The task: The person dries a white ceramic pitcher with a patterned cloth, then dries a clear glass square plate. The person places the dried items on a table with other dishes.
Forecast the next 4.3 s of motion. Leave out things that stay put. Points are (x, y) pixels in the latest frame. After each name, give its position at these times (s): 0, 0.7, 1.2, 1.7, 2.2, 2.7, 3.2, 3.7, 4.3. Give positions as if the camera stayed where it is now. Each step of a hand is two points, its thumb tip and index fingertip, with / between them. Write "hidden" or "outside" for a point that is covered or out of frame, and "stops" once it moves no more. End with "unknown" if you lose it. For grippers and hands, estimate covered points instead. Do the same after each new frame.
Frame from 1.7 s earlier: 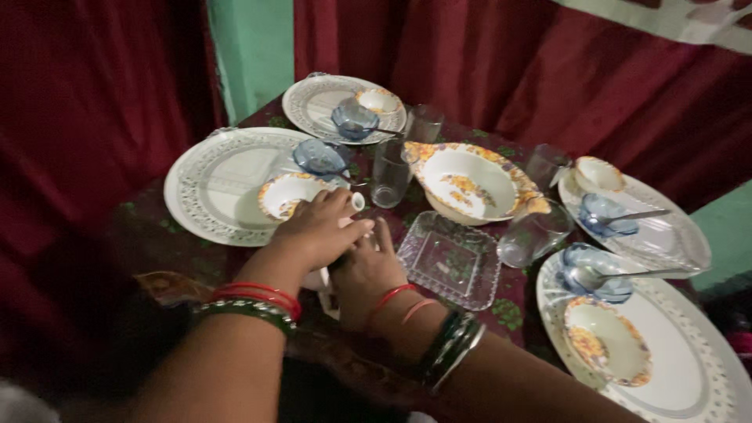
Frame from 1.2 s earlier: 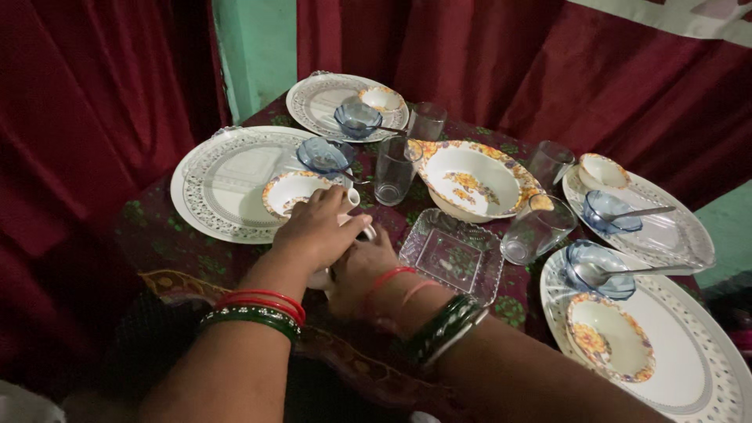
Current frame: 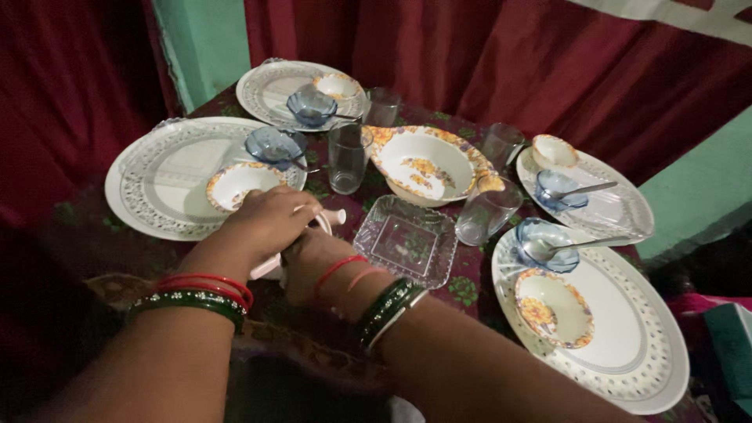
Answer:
white ceramic pitcher: (294, 241) (290, 206) (374, 62) (467, 18) outside outside outside (451, 2) (425, 9)
leopard-print cloth: hidden (272, 243) (377, 135) (439, 117) (495, 28) (471, 20) (453, 54) (437, 92) (448, 79)
left hand: (313, 208)/(314, 207) (326, 177)/(319, 171) (394, 66)/outside (502, 29)/outside outside outside outside outside outside
right hand: (294, 289)/(292, 268) (289, 245)/(299, 235) (377, 134)/(370, 119) (446, 120)/(449, 94) (489, 39)/(498, 10) (476, 61)/(488, 23) (476, 69)/(451, 33) (448, 115)/(428, 69) (460, 97)/(446, 64)

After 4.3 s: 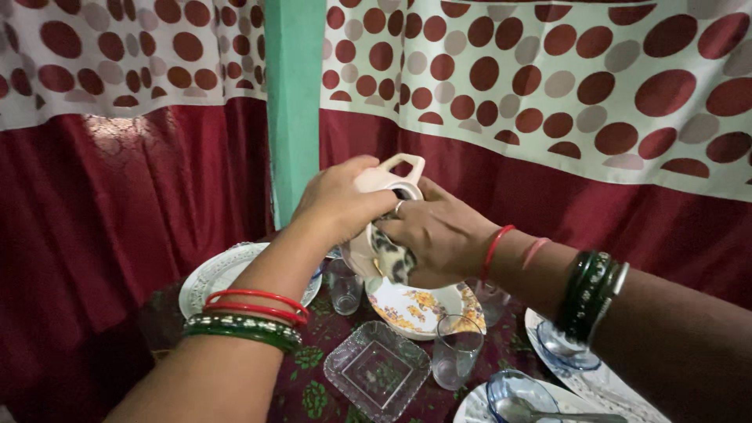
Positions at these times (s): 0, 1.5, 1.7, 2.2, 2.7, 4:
white ceramic pitcher: (376, 206) (323, 186) (313, 192) (287, 184) (257, 174) (334, 141)
leopard-print cloth: (392, 255) (320, 242) (322, 268) (299, 265) (268, 218) (375, 189)
left hand: (391, 199)/(376, 164) (339, 201)/(313, 136) (320, 206)/(301, 144) (298, 205)/(282, 139) (194, 106)/(262, 134) (278, 100)/(342, 110)
right hand: (403, 270)/(391, 244) (309, 274)/(300, 233) (337, 254)/(325, 238) (320, 270)/(309, 235) (224, 221)/(244, 208) (334, 175)/(324, 165)

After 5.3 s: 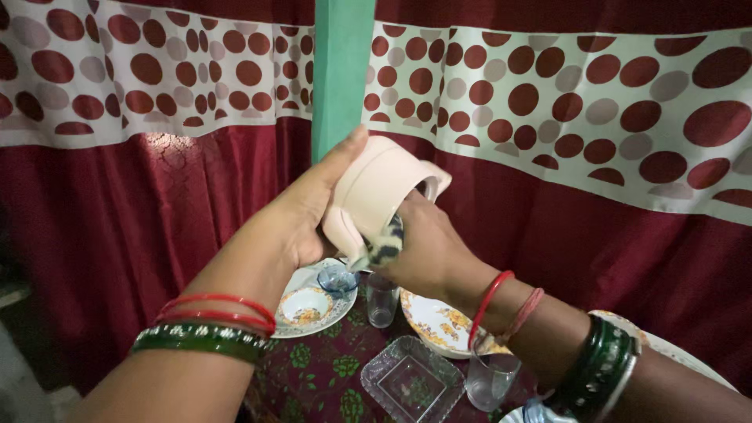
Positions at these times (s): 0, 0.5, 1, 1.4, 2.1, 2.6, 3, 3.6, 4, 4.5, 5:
white ceramic pitcher: (374, 190) (401, 185) (439, 180) (456, 199) (483, 195) (511, 180) (533, 187) (518, 192) (492, 215) (432, 206) (475, 191)
leopard-print cloth: (385, 242) (427, 227) (473, 226) (460, 250) (504, 234) (572, 216) (620, 166) (570, 179) (525, 162) (464, 222) (493, 222)
left hand: (353, 129)/(390, 167) (380, 135)/(410, 168) (422, 136)/(451, 152) (455, 142)/(468, 188) (478, 152)/(486, 173) (467, 114)/(506, 146) (500, 141)/(552, 160) (488, 142)/(521, 159) (495, 146)/(498, 181) (426, 176)/(421, 207) (455, 158)/(445, 196)
right hand: (365, 252)/(362, 191) (389, 215)/(384, 199) (445, 190)/(429, 185) (431, 264)/(437, 216) (467, 228)/(459, 215) (556, 173)/(513, 166) (602, 144)/(531, 161) (558, 159)/(555, 180) (566, 140)/(565, 177) (468, 192)/(495, 194) (514, 181)/(522, 167)

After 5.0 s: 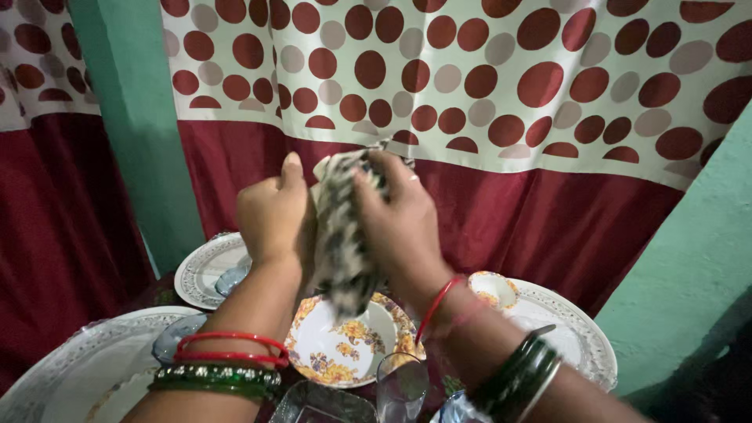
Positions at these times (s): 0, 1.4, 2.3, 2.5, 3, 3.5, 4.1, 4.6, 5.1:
white ceramic pitcher: (327, 188) (354, 197) (283, 179) (243, 171) (269, 183) (275, 190) (272, 214) (257, 165) (214, 147)
leopard-print cloth: (348, 229) (413, 175) (334, 191) (306, 222) (324, 241) (336, 228) (339, 233) (290, 197) (266, 152)
left hand: (291, 154)/(294, 200) (307, 128)/(327, 181) (214, 136)/(250, 159) (177, 141)/(220, 136) (216, 148)/(260, 139) (216, 155)/(261, 148) (211, 155)/(245, 178) (241, 147)/(272, 154) (199, 147)/(236, 155)
right hand: (360, 177)/(367, 157) (414, 132)/(375, 138) (343, 165)/(324, 134) (329, 192)/(338, 130) (321, 147)/(326, 154) (320, 145)/(324, 127) (331, 153)/(330, 148) (266, 180)/(296, 156) (248, 174)/(253, 149)

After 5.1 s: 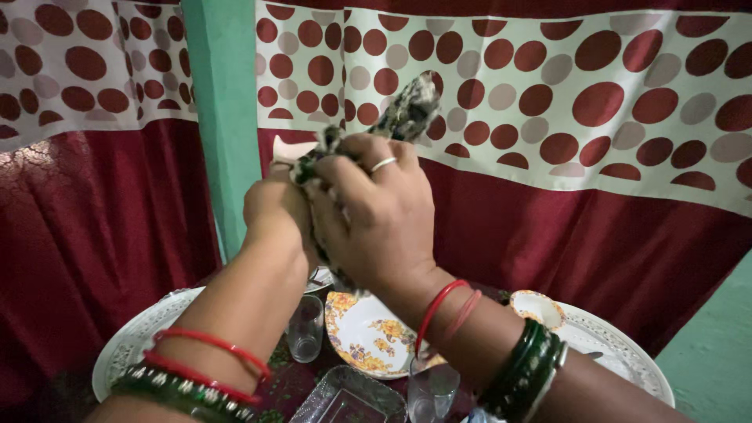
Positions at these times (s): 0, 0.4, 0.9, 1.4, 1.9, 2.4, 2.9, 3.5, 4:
white ceramic pitcher: (296, 159) (284, 171) (355, 214) (295, 245) (255, 212) (210, 170) (216, 181) (159, 110) outside
leopard-print cloth: (347, 165) (319, 186) (447, 248) (386, 258) (292, 295) (226, 289) (228, 302) (237, 233) outside
left hand: (285, 158)/(313, 167) (268, 171)/(294, 178) (315, 135)/(343, 154) (235, 157)/(313, 177) (237, 149)/(293, 174) (149, 143)/(257, 133) (153, 123)/(253, 157) outside/(207, 57) unknown
right hand: (330, 182)/(336, 162) (319, 199)/(336, 179) (397, 139)/(365, 167) (350, 166)/(333, 190) (269, 275)/(262, 238) (219, 222)/(198, 194) (199, 267)/(182, 197) (174, 213)/(138, 149) outside

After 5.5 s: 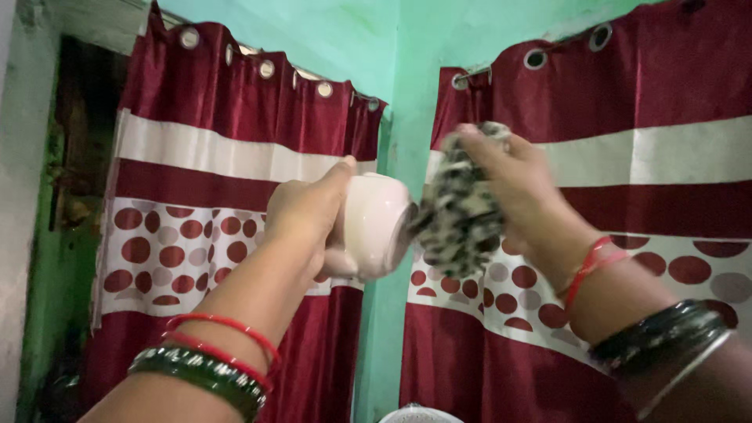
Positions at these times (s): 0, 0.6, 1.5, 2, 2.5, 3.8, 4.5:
white ceramic pitcher: (371, 226) (343, 228) (354, 224) (364, 223) (357, 211) (352, 240) (342, 271)
leopard-print cloth: (461, 206) (371, 178) (395, 201) (420, 238) (414, 258) (394, 257) (380, 297)
left hand: (344, 169)/(348, 205) (332, 157)/(344, 209) (316, 157)/(338, 202) (307, 166)/(329, 201) (296, 168)/(324, 197) (327, 179)/(332, 222) (326, 209)/(323, 250)
right hand: (463, 133)/(452, 151) (350, 198)/(369, 186) (386, 171)/(407, 161) (417, 191)/(431, 184) (411, 201)/(432, 192) (371, 176)/(385, 181) (356, 218)/(359, 208)

